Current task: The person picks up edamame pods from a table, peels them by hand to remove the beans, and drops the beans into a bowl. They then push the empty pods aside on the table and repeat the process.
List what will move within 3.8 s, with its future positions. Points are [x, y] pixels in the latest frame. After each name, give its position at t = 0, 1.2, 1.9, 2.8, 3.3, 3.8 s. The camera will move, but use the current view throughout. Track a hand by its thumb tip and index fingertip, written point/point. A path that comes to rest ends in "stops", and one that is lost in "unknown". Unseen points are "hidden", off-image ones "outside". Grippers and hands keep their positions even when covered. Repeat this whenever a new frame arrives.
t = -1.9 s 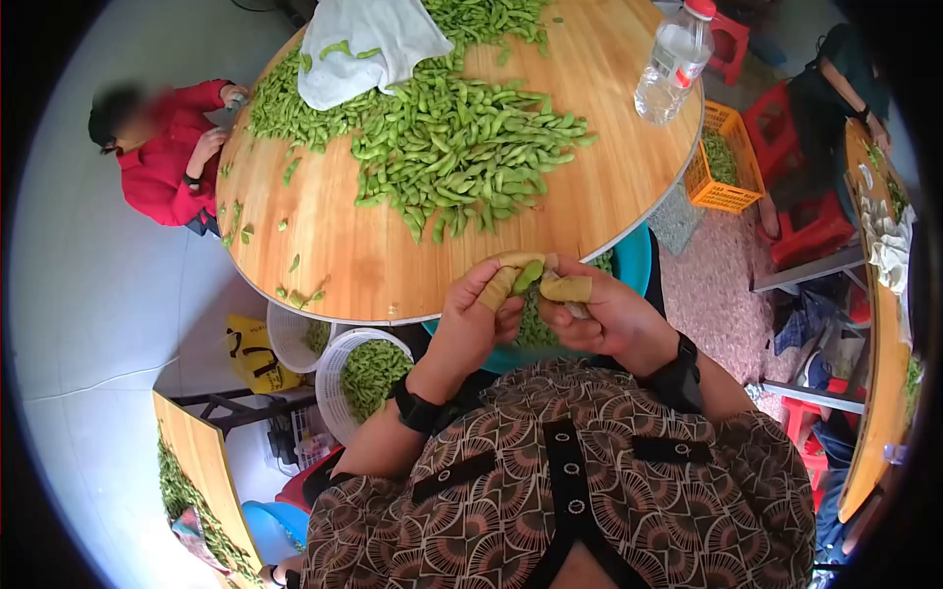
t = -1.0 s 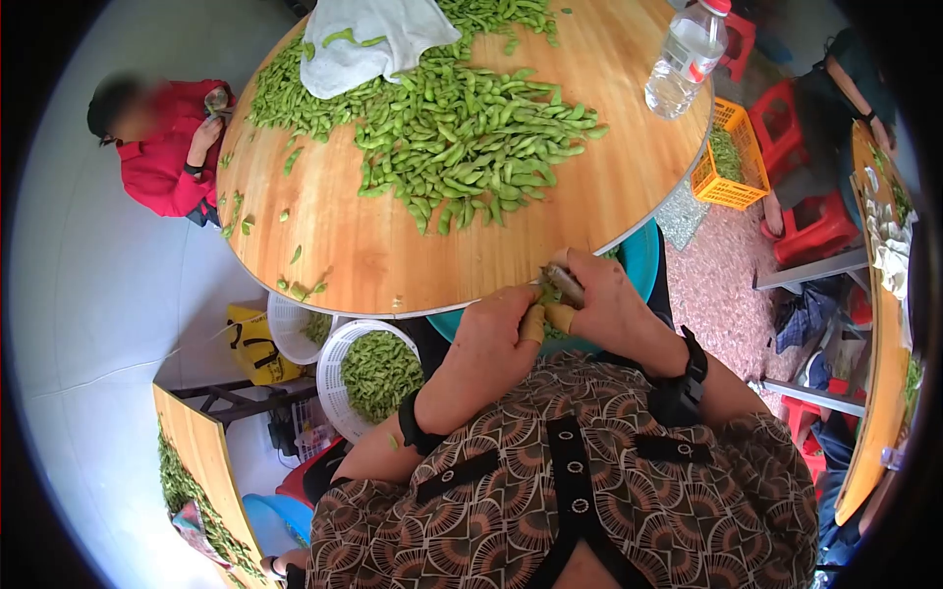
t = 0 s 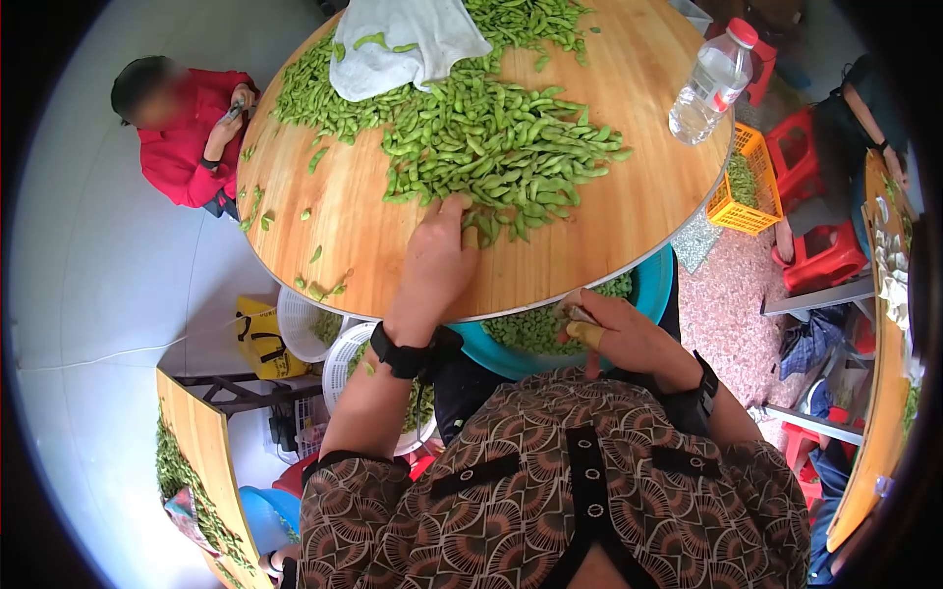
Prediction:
small metal peeling blade: [578, 314] [574, 280] [588, 311] [597, 284] [594, 290] [573, 308]
green edamame pod: [466, 221] [548, 265] [558, 281] [571, 295] [555, 301] hidden
left hand: [465, 226]/[466, 207] [526, 286]/[538, 258] [548, 297]/[553, 270] [556, 314]/[559, 304] [549, 313]/[545, 306] [468, 257]/[471, 234]
right hand: [574, 331]/[562, 315] [568, 289]/[548, 270] [576, 294]/[556, 287] [576, 292]/[576, 292] [569, 301]/[566, 300] [569, 324]/[559, 321]

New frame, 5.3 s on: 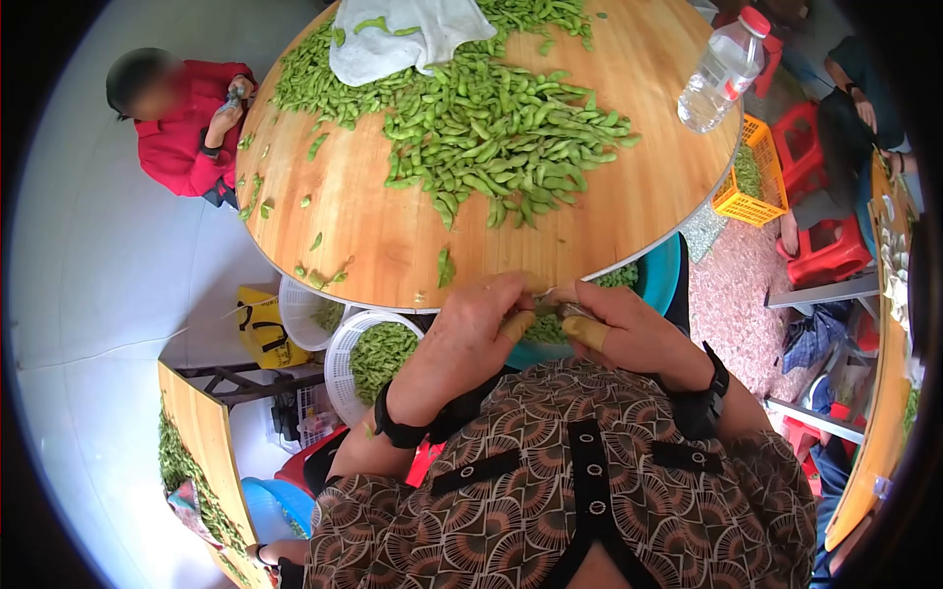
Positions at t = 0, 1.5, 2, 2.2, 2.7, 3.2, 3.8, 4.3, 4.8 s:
small metal peeling blade: [567, 309] [579, 269] [597, 302] [588, 293] [587, 273] [601, 273] [594, 276] [629, 288] [619, 280]
green edamame pod: hidden [545, 263] [559, 274] [559, 270] [552, 269] [565, 289] [524, 308] [557, 289] [574, 287]
left hand: [525, 318]/[537, 287] [525, 285]/[542, 252] [545, 291]/[545, 261] [548, 286]/[552, 264] [540, 274]/[545, 270] [554, 299]/[559, 266] [544, 298]/[533, 248] [538, 310]/[540, 294] [557, 297]/[559, 282]
right hand: [572, 326]/[556, 301] [571, 279]/[548, 259] [582, 284]/[559, 276] [575, 282]/[556, 274] [576, 283]/[563, 278] [577, 284]/[575, 279] [566, 294]/[558, 292] [606, 297]/[591, 289] [588, 296]/[579, 289]

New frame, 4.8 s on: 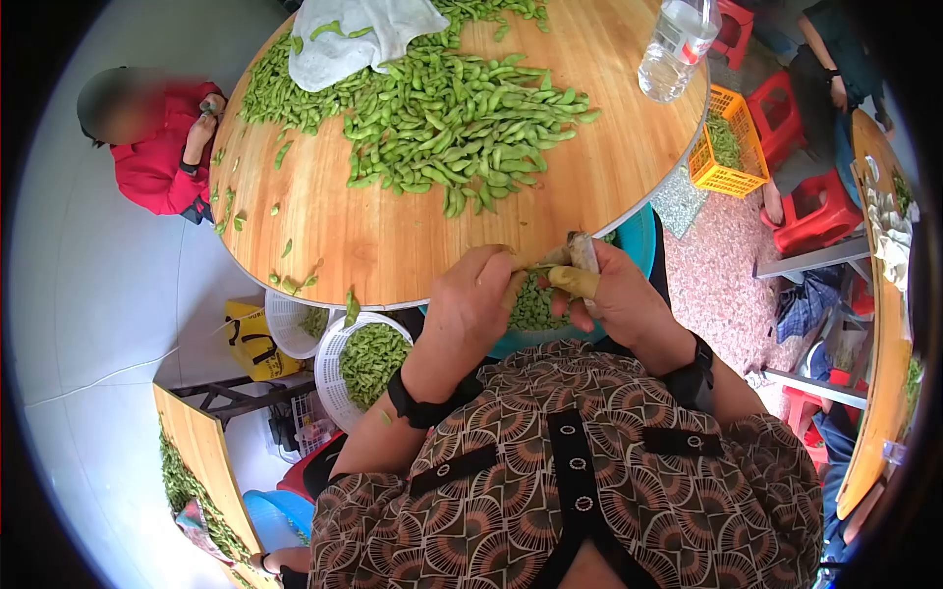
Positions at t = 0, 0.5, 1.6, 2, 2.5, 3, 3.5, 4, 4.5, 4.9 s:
small metal peeling blade: [584, 258] [565, 258] [552, 274] [553, 271] [512, 239] [523, 246] [552, 274] [550, 253] [554, 258] [545, 239]
green edamame pod: [536, 268] [529, 288] hidden hidden hidden hidden hidden hidden hidden hidden
green edamame pod: hidden hidden hidden hidden [427, 199] [488, 239] [517, 285] [522, 271] [514, 279] [520, 255]
empty pod scraps: [293, 283] [293, 283] [256, 278] [284, 287] hidden hidden hidden hidden hidden hidden
left hand: [520, 281]/[520, 264] [516, 280]/[515, 277] [292, 277]/[288, 259] [367, 181]/[381, 163] [424, 207]/[430, 198] [465, 251]/[471, 232] [500, 295]/[502, 282] [509, 285]/[509, 272] [514, 294]/[516, 268] [507, 261]/[512, 241]
right hand: [552, 276]/[543, 270] [540, 288]/[538, 276] [544, 289]/[532, 282] [546, 287]/[532, 282] [504, 254]/[489, 245] [534, 269]/[501, 234] [539, 300]/[532, 290] [529, 266]/[524, 257] [534, 281]/[530, 265] [524, 268]/[525, 260]

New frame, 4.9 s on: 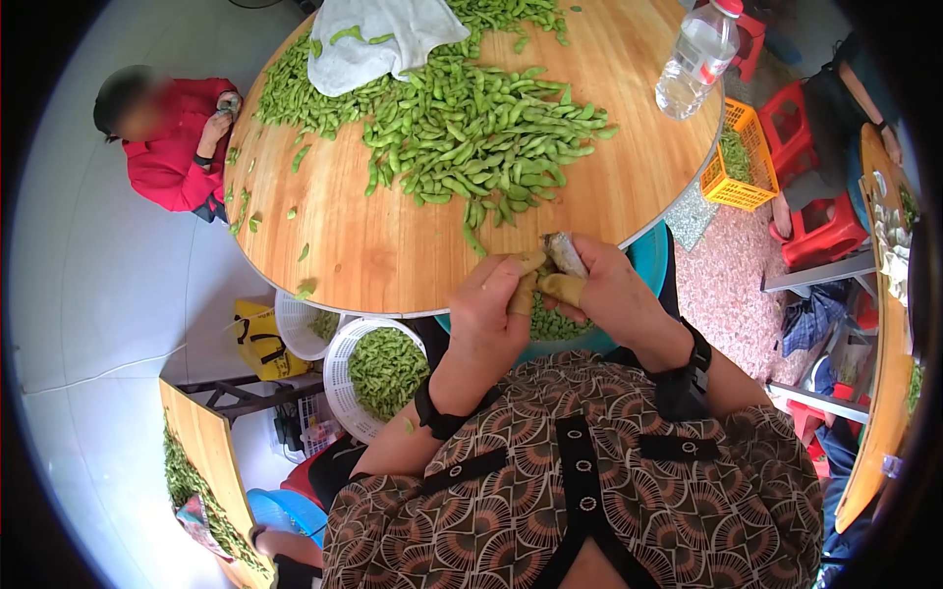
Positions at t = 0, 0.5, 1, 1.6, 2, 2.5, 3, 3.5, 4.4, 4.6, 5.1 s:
small metal peeling blade: [564, 255] [576, 294] [573, 286] [564, 258] [563, 263] [572, 294] [565, 292] [571, 275] [579, 273] stops
green edamame pod: [541, 271] [457, 282] [384, 291] stops
green edamame pod: [474, 240] [474, 240] [483, 245] [536, 248] [535, 251] [533, 263] [526, 274] [544, 298] [547, 300] [537, 305] [546, 312]
left hand: [528, 276]/[533, 257] [415, 295]/[417, 283] [493, 246]/[495, 221] [524, 271]/[531, 239] [523, 271]/[532, 234] [528, 282]/[520, 259] [507, 267]/[520, 272] [532, 315]/[541, 287] [526, 319]/[540, 307] [522, 308]/[535, 292] [537, 312]/[540, 287]
right hand: [543, 283]/[544, 275] [570, 311]/[561, 300] [569, 296]/[557, 286] [562, 266]/[543, 253] [557, 275]/[536, 255] [554, 270]/[536, 269] [552, 287]/[532, 279] [562, 304]/[562, 273] [566, 294]/[562, 283] [565, 307]/[558, 291] [556, 298]/[553, 297]

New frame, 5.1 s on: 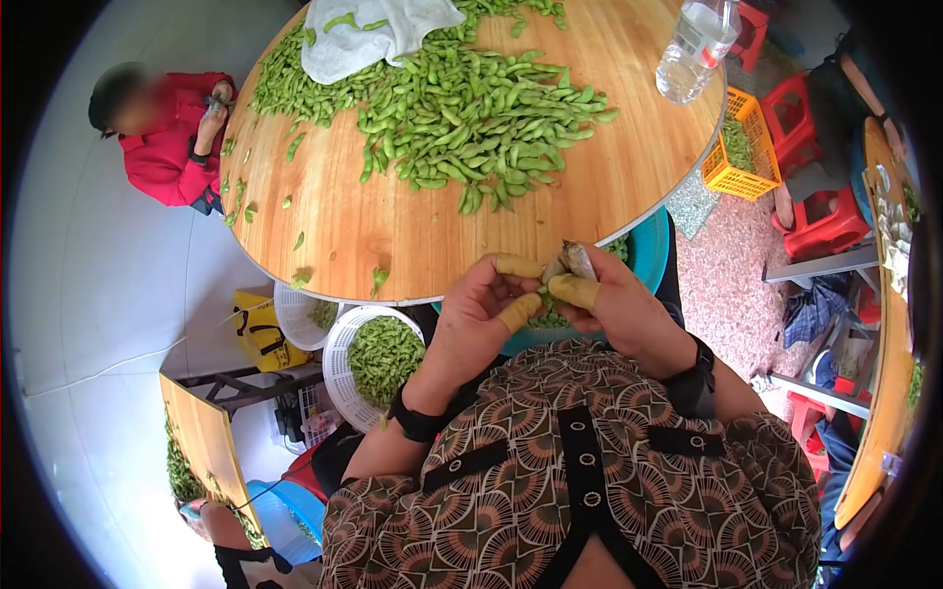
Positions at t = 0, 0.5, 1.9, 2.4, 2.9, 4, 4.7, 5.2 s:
small metal peeling blade: [578, 262] [579, 263] [536, 266] [549, 279] [585, 346] [582, 308] [594, 269] [560, 279]
green edamame pod: [544, 299] [553, 276] hidden hidden hidden hidden hidden hidden
green edamame pod: hidden hidden [493, 233] [520, 256] [554, 328] [556, 324] [531, 293] [534, 306]
left hand: [535, 298]/[537, 272] [535, 302]/[532, 269] [485, 249]/[492, 222] [508, 273]/[517, 240] [541, 331]/[559, 316] [547, 326]/[543, 325] [520, 308]/[522, 306] [534, 324]/[529, 311]
right hand: [554, 284]/[551, 283] [552, 289]/[554, 277] [534, 267]/[515, 269] [544, 280]/[524, 274] [567, 331]/[553, 331] [567, 326]/[572, 316] [576, 283]/[572, 273] [536, 292]/[531, 299]

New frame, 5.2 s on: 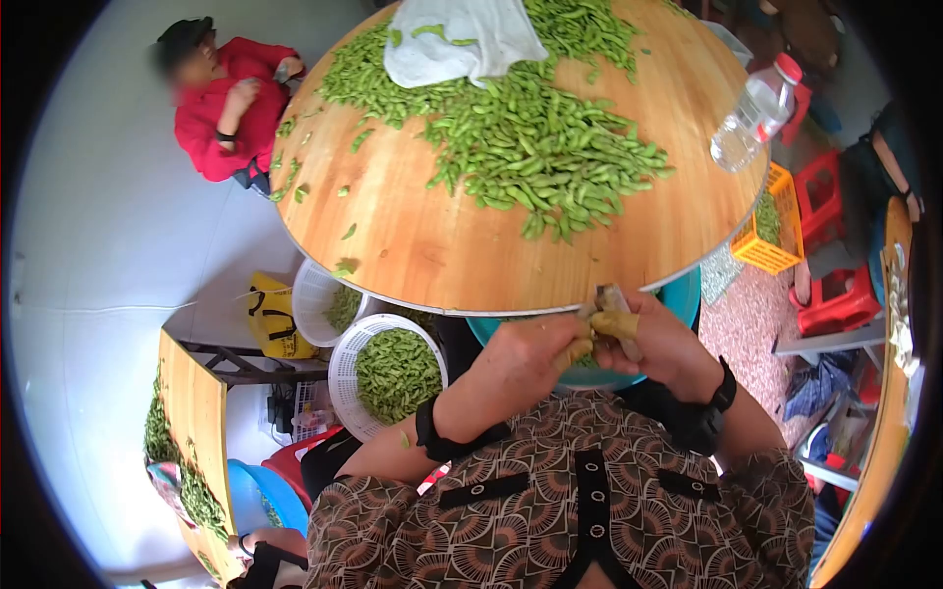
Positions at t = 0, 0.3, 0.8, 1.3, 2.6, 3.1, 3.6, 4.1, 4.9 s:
small metal peeling blade: [614, 311] [622, 324] [620, 329] [597, 302] [609, 347] [616, 320] [632, 310] [609, 334] [612, 322]
green edamame pod: hidden hidden hidden [571, 295] [585, 314] [595, 321] [592, 320] [541, 343] hidden
left hand: [584, 349]/[582, 336] [444, 307]/[440, 293] [460, 135]/[461, 119] [554, 304]/[568, 283] [571, 322]/[569, 316] [578, 325]/[584, 316] [574, 333]/[574, 308] [541, 358]/[546, 338] [500, 172]/[504, 158]
right hand: [591, 320]/[585, 326] [610, 346]/[604, 338] [611, 325]/[594, 329] [591, 300]/[572, 291] [595, 327]/[575, 318] [590, 333]/[595, 319] [612, 324]/[609, 311] [592, 360]/[592, 352] [605, 324]/[584, 319]

